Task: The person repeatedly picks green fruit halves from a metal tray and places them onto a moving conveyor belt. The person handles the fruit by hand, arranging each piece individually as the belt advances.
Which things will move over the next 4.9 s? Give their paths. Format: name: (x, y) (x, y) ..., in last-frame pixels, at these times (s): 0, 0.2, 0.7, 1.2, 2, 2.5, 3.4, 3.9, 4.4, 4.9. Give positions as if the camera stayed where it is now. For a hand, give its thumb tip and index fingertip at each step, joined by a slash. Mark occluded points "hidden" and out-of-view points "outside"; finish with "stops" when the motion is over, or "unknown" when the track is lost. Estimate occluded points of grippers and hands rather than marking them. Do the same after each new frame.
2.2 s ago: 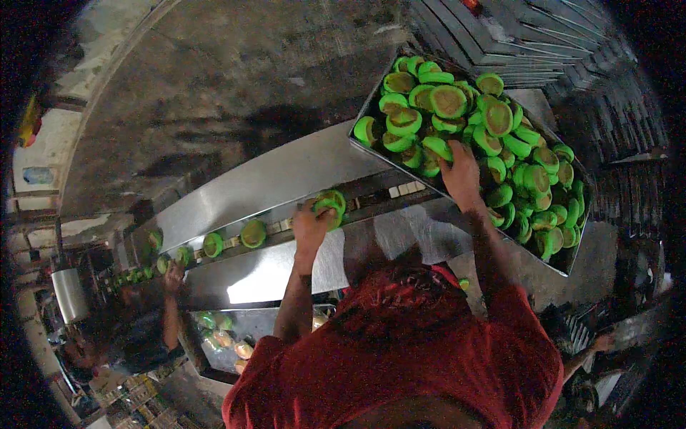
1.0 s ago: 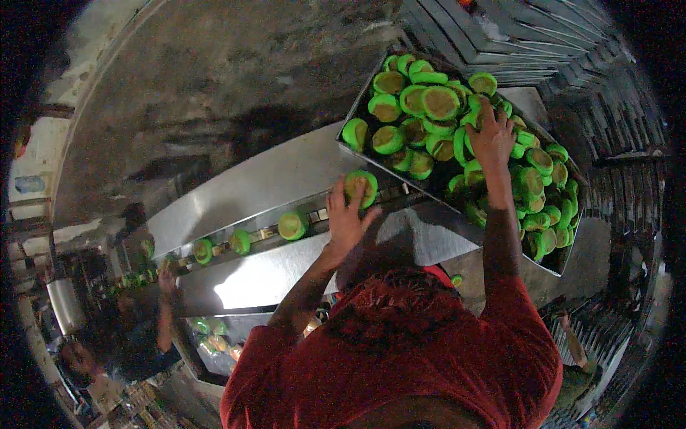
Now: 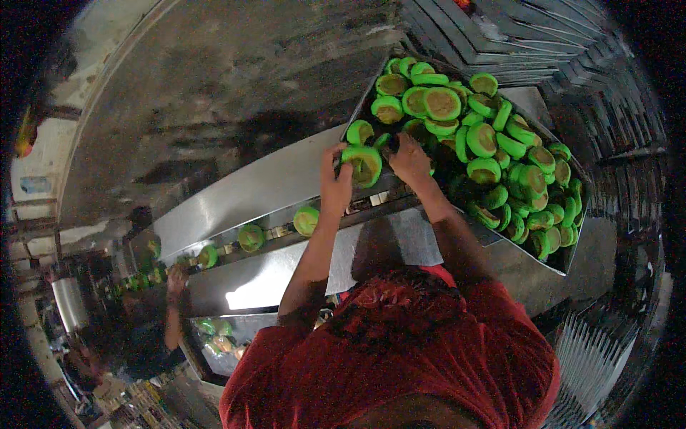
green fruit half: (361, 166) (353, 205) (301, 221) (250, 236) hidden hidden hidden hidden hidden hidden
green fruit half: (388, 146) (374, 140) (353, 196) (303, 224) (303, 224) hidden hidden hidden hidden hidden
green fruit half: (359, 133) (359, 133) (352, 126) (362, 201) (271, 232) (271, 232) hidden hidden hidden hidden
green fruit half: (422, 165) (422, 165) (422, 165) (416, 163) (328, 214) (328, 214) (328, 214) hidden hidden hidden
green fruit half: hidden hidden (413, 130) (413, 130) (410, 127) (339, 210) (239, 249) (239, 249) hidden hidden
green fruit half: (442, 104) (442, 104) (442, 104) (442, 104) (437, 109) (377, 191) (292, 226) (292, 226) (292, 226) hidden
green fruit half: hidden hidden hidden hidden hidden (423, 151) (355, 203) (290, 229) stops
green fruit half: hidden hidden hidden hidden hidden hidden (432, 166) (360, 200) stops
green fruit half: hidden hidden hidden (383, 109) (383, 109) (383, 109) (383, 109) (381, 106) (359, 198) (299, 224)
green fruit half: hidden hidden hidden hidden hidden hidden hidden (471, 138) (451, 142) (467, 163)
left hand: (349, 163)/(343, 146) (346, 204)/(344, 191) (359, 125)/(357, 108) (356, 193)/(346, 180) (412, 128)/(398, 121) (331, 205)/(322, 190) (346, 202)/(343, 188) (386, 113)/(381, 93) (381, 212)/(375, 194) (439, 156)/(426, 139)
right hand: (383, 149)/(396, 135) (372, 149)/(376, 126) (360, 208)/(360, 190) (423, 172)/(418, 148) (436, 111)/(455, 99) (376, 198)/(375, 175) (433, 150)/(439, 134) (404, 185)/(401, 172) (455, 145)/(463, 121) (466, 169)/(476, 157)

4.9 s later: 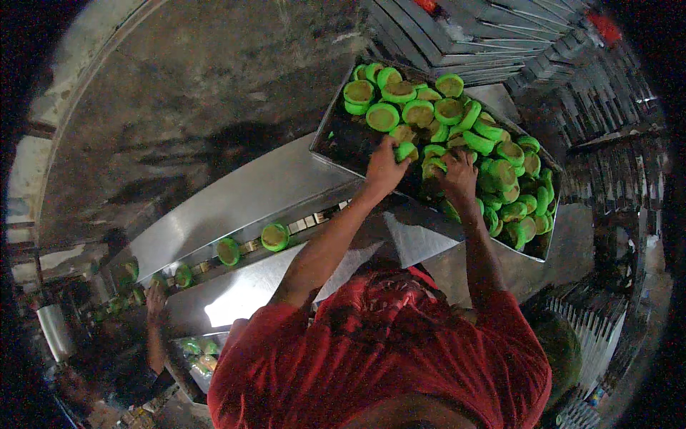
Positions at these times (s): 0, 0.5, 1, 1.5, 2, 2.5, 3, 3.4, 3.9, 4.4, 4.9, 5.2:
green fruit half: (404, 148) (278, 232) (228, 255) (228, 255) hidden hidden hidden hidden hidden hidden hidden hidden
green fruit half: (437, 165) (346, 206) (310, 219) (293, 227) (293, 227) (293, 227) hidden hidden hidden hidden hidden hidden
green fruit half: hidden (332, 201) (279, 230) (236, 252) (190, 268) hidden hidden hidden hidden hidden hidden hidden
green fruit half: hidden (430, 157) (421, 158) (362, 185) (305, 214) (243, 247) (243, 247) hidden hidden hidden hidden hidden
green fruit half: hidden (406, 137) (406, 137) (401, 138) (343, 194) (288, 224) (288, 224) (288, 224) hidden hidden hidden hidden
green fruit half: (383, 117) (383, 117) (383, 117) (383, 117) (383, 117) (389, 139) (309, 220) (261, 242) (261, 242) hidden hidden hidden
green fruit half: hidden hidden hidden hidden (421, 116) (411, 103) (344, 186) (338, 213) (338, 213) (338, 213) hidden hidden
green fruit half: hidden hidden hidden hidden hidden hidden (369, 160) (359, 157) (321, 210) (252, 245) (252, 245) hidden
green fruit half: hidden hidden hidden hidden hidden hidden (393, 148) (390, 153) (353, 201) (306, 233) stops
green fruit half: hidden hidden hidden hidden hidden (359, 92) (359, 92) (359, 92) (359, 92) (360, 96) (326, 214) (282, 230)
green fruit half: hidden hidden hidden hidden hidden hidden (403, 119) (403, 119) (403, 119) (404, 116) (364, 168) (345, 207)
left hand: (409, 161)/(396, 145) (310, 212)/(296, 196) (322, 221)/(303, 204) (251, 251)/(233, 237) (318, 202)/(306, 198) (392, 151)/(387, 128) (299, 222)/(294, 209) (356, 155)/(352, 144) (318, 207)/(313, 195) (364, 109)/(363, 84) (334, 227)/(323, 206) (343, 170)/(336, 150)
right hand: (437, 172)/(446, 159) (346, 198)/(351, 184) (417, 156)/(425, 142) (373, 157)/(373, 144) (345, 193)/(347, 172) (404, 107)/(403, 87) (348, 181)/(349, 160) (394, 157)/(390, 142) (352, 203)/(351, 187) (404, 122)/(412, 104) (366, 178)/(368, 153) (364, 219)/(358, 212)

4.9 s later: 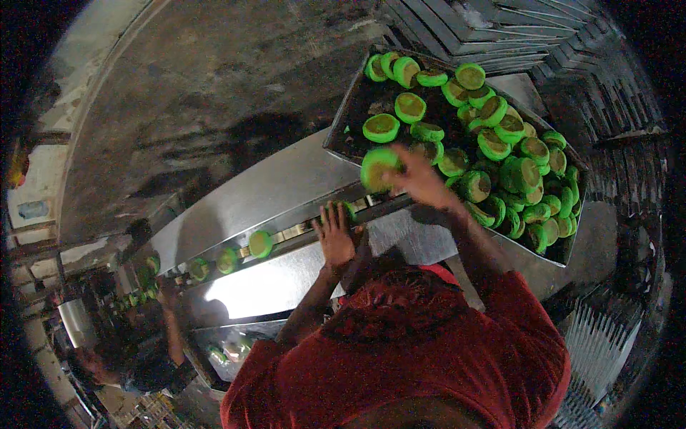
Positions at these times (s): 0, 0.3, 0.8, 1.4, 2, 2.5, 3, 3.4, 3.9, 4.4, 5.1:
green fruit half: (343, 213) (296, 229) (296, 229) (296, 229) hidden hidden hidden hidden hidden hidden hidden
green fruit half: (381, 169) (362, 207) (292, 233) (292, 233) hidden hidden hidden hidden hidden hidden hidden
green fruit half: (381, 128) (381, 128) (362, 166) (298, 229) (298, 229) hidden hidden hidden hidden hidden hidden
green fruit half: (427, 151) (427, 151) (425, 141) (354, 204) (277, 237) (277, 237) hidden hidden hidden hidden hidden
green fruit half: hidden hidden hidden (395, 161) (333, 216) (333, 216) hidden hidden hidden hidden hidden
green fruit half: hidden hidden hidden hidden (455, 166) (270, 242) (270, 242) hidden hidden hidden hidden
green fruit half: hidden hidden hidden hidden (487, 201) (368, 225) (279, 286) (279, 286) hidden hidden hidden
green fruit half: hidden hidden hidden hidden hidden hidden (329, 212) (285, 236) (285, 236) hidden hidden
green fruit half: hidden hidden hidden hidden hidden (513, 182) (410, 210) (382, 212) (321, 223) (321, 223) hidden
green fruit half: hidden hidden hidden hidden hidden (460, 194) (460, 194) (460, 194) (440, 174) (329, 204) (261, 233)
green fruit half: hidden hidden hidden hidden hidden hidden hidden (510, 175) (505, 172) (382, 179) (312, 207)
green fruit half: hidden hidden hidden hidden hidden hidden hidden hidden hidden (397, 135) (376, 157)
left hand: (352, 225)/(340, 203) (361, 167)/(354, 145) (378, 177)/(357, 148) (362, 205)/(349, 183) (437, 154)/(436, 137) (355, 211)/(352, 190) (324, 218)/(321, 205) (369, 180)/(372, 164) (432, 170)/(420, 154) (342, 178)/(334, 166) (380, 169)/(375, 149)
right hand: (384, 178)/(387, 149) (384, 218)/(378, 209) (425, 144)/(434, 135) (395, 170)/(396, 144) (468, 192)/(480, 170) (496, 173)/(514, 146) (394, 190)/(407, 162) (381, 214)/(382, 201) (489, 169)/(513, 167) (381, 180)/(384, 166) (419, 141)/(427, 133)

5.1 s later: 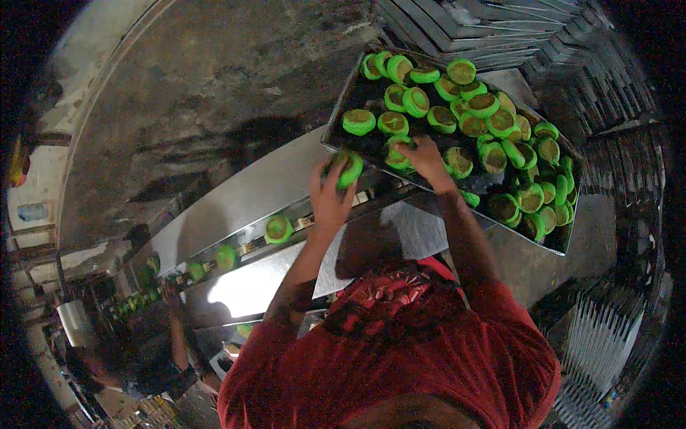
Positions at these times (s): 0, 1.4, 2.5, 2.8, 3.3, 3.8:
green fruit half: (358, 121) (339, 209) (244, 247) hidden hidden hidden
green fruit half: (415, 102) (395, 103) (290, 233) (290, 233) hidden hidden
green fruit half: hidden hidden (333, 205) (319, 218) (319, 218) hidden
green fruit half: hidden hidden (477, 124) (388, 172) (375, 192) (322, 218)
green fruit half: hidden hidden hidden (400, 154) (316, 221) (316, 221)
left hand: (353, 183)/(344, 161) (331, 213)/(332, 197) (333, 208)/(318, 194) (370, 210)/(352, 184) (359, 183)/(355, 171) (455, 166)/(456, 153)
right hand: (401, 148)/(410, 139) (387, 110)/(400, 82) (476, 115)/(478, 95) (396, 163)/(387, 152) (375, 212)/(372, 197) (479, 132)/(488, 104)

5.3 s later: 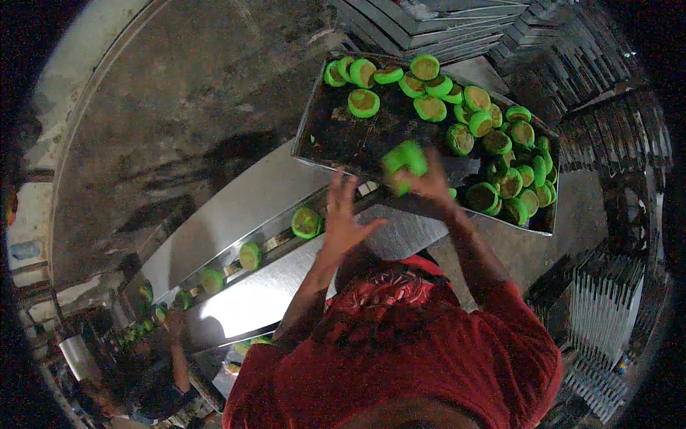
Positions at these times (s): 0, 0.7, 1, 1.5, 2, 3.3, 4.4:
green fruit half: (405, 164) (338, 200) (312, 215) (312, 215) hidden hidden hidden
green fruit half: (460, 138) (449, 131) (356, 189) (316, 215) (257, 245) hidden hidden
green fruit half: hidden hidden (467, 112) (447, 131) (356, 168) hidden hidden
green fruit half: hidden hidden hidden hidden hidden (337, 195) (316, 201)
left hand: (374, 210)/(359, 177) (357, 207)/(330, 183) (363, 193)/(351, 176) (317, 212)/(304, 206) (328, 202)/(317, 188) (321, 221)/(308, 209) (368, 174)/(360, 170)
right hand: (398, 176)/(404, 159) (443, 143)/(457, 118) (368, 203)/(363, 161) (443, 126)/(453, 108) (363, 174)/(365, 149) (336, 194)/(338, 174) (455, 103)/(462, 93)

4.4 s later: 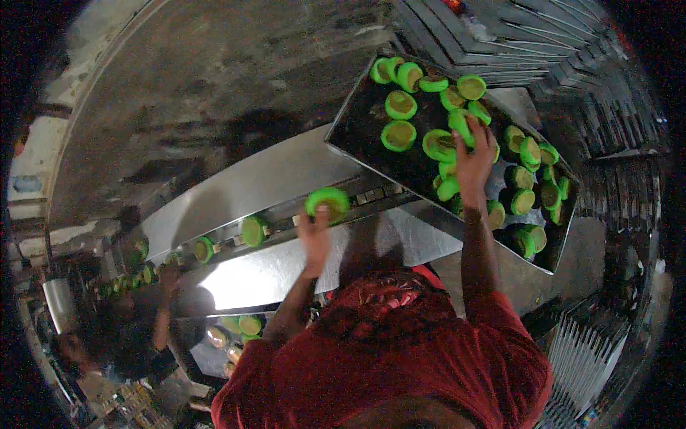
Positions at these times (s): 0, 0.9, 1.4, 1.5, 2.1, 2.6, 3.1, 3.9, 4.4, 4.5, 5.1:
green fruit half: (327, 205) (275, 218) hidden hidden hidden hidden hidden hidden hidden hidden hidden
green fruit half: (463, 127) (420, 167) (336, 195) (336, 195) hidden hidden hidden hidden hidden hidden hidden
green fruit half: (398, 135) (415, 124) (394, 172) (394, 172) (394, 172) hidden hidden hidden hidden hidden hidden
green fruit half: hidden hidden (416, 120) (420, 120) (373, 184) (340, 197) (340, 197) hidden hidden hidden hidden
green fruit half: hidden (449, 127) (457, 126) (460, 115) (442, 137) (378, 181) (340, 195) hidden hidden hidden hidden
green fruit half: (401, 104) (401, 104) (401, 104) (401, 104) (401, 104) (448, 108) (424, 161) (362, 184) (362, 184) hidden hidden
green fruit half: hidden hidden hidden hidden (479, 144) (479, 144) (479, 144) (418, 166) (377, 182) stops
green fruit half: hidden hidden hidden hidden (496, 117) (496, 117) (496, 117) (494, 109) (418, 161) (420, 171) (400, 175)
green fruit half: hidden hidden hidden hidden hidden hidden (480, 162) (480, 162) (480, 162) (480, 162) (441, 158)
left hand: (321, 208)/(316, 199) (406, 132)/(397, 116) (402, 159)/(399, 149) (423, 137)/(422, 119) (372, 180)/(362, 173) (378, 188)/(367, 174) (398, 173)/(394, 163) (412, 182)/(411, 167) (406, 170)/(404, 161) (409, 174)/(408, 166) (387, 179)/(377, 173)
right hand: (452, 132)/(466, 118) (419, 175)/(424, 157) (445, 134)/(450, 115) (450, 122)/(459, 103) (430, 147)/(438, 125) (437, 110)/(440, 104) (423, 172)/(422, 160) (487, 114)/(496, 102) (414, 160)/(420, 148) (420, 163)/(423, 150) (437, 161)/(436, 150)

